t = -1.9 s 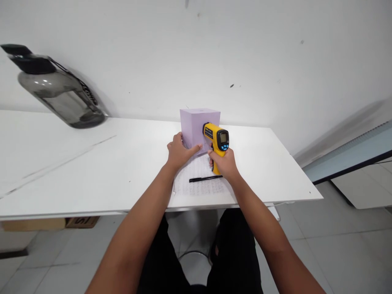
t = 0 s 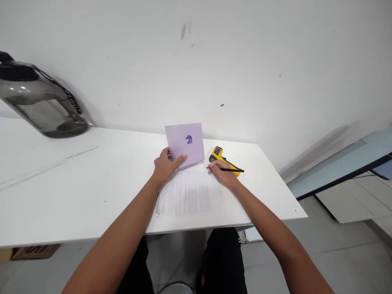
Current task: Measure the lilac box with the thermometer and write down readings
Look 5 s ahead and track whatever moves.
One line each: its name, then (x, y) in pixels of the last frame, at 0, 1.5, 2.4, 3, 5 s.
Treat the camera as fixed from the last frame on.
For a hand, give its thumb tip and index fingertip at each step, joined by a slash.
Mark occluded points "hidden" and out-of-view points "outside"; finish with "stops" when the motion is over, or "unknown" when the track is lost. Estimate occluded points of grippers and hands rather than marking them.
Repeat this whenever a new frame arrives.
black pen: (227, 169) (224, 165) (225, 165) (205, 181) (202, 182)
right hand: (209, 164)/(209, 169) (209, 163)/(214, 173) (210, 163)/(215, 172) (210, 173)/(200, 165) unknown

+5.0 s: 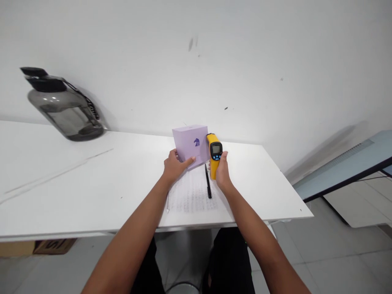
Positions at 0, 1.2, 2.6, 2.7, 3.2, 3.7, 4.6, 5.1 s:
yellow infrared thermometer: hidden (229, 149) (231, 160) stops
black pen: (208, 181) (208, 181) (216, 174) (231, 177) (230, 165) stops

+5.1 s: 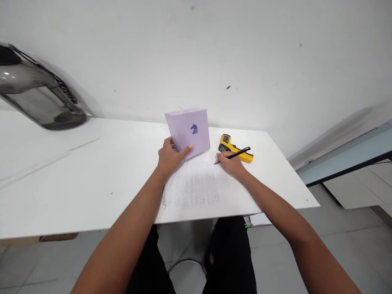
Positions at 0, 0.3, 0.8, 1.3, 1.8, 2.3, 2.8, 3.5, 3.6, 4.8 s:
lilac box with horse logo: (189, 133) (189, 133) (189, 132) (186, 132) (179, 125) (179, 126) (179, 129) (177, 129) (177, 129) (173, 127)
black pen: (233, 155) (235, 156) (229, 170) (198, 186) (192, 192) stops
left hand: (191, 146)/(176, 139) (192, 146)/(176, 139) (192, 147)/(177, 139) (186, 142)/(175, 138) (178, 136)/(177, 137) (175, 136)/(177, 138) (173, 136)/(176, 136) (171, 135)/(178, 135) (171, 135)/(178, 132) (169, 136)/(170, 134)
right hand: (217, 154)/(217, 163) (218, 149)/(218, 161) (210, 162)/(213, 167) (208, 168)/(198, 160) (196, 143)/(215, 133) (195, 147)/(208, 135) (194, 153)/(197, 144) (196, 157)/(199, 148) (196, 156)/(198, 147) (230, 155)/(236, 151)

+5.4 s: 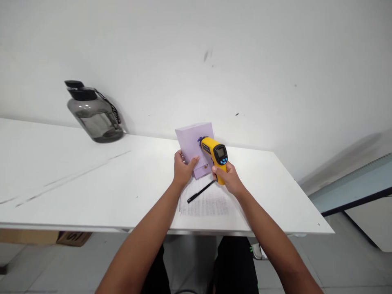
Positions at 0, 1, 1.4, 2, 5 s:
yellow infrared thermometer: (217, 157) (233, 154) (235, 154) (229, 155) (227, 157)
black pen: (202, 191) (202, 191) (202, 191) (202, 191) (241, 171)
left hand: (197, 156)/(186, 151) (204, 162)/(186, 149) stops
right hand: (211, 167)/(214, 165) (223, 159)/(226, 159) (225, 158)/(230, 155) (228, 164)/(233, 155) (227, 168)/(226, 176)

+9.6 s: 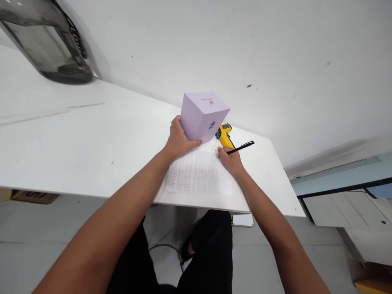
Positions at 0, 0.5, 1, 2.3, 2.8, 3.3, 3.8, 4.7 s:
black pen: (236, 149) (237, 149) (237, 150) (237, 149) (239, 149) (269, 161) (388, 241) hidden
right hand: (218, 147)/(219, 158) (219, 147)/(220, 158) (219, 146)/(220, 157) (220, 147)/(221, 158) (220, 147)/(221, 157) (250, 156)/(243, 173) (268, 209)/(263, 202) unknown

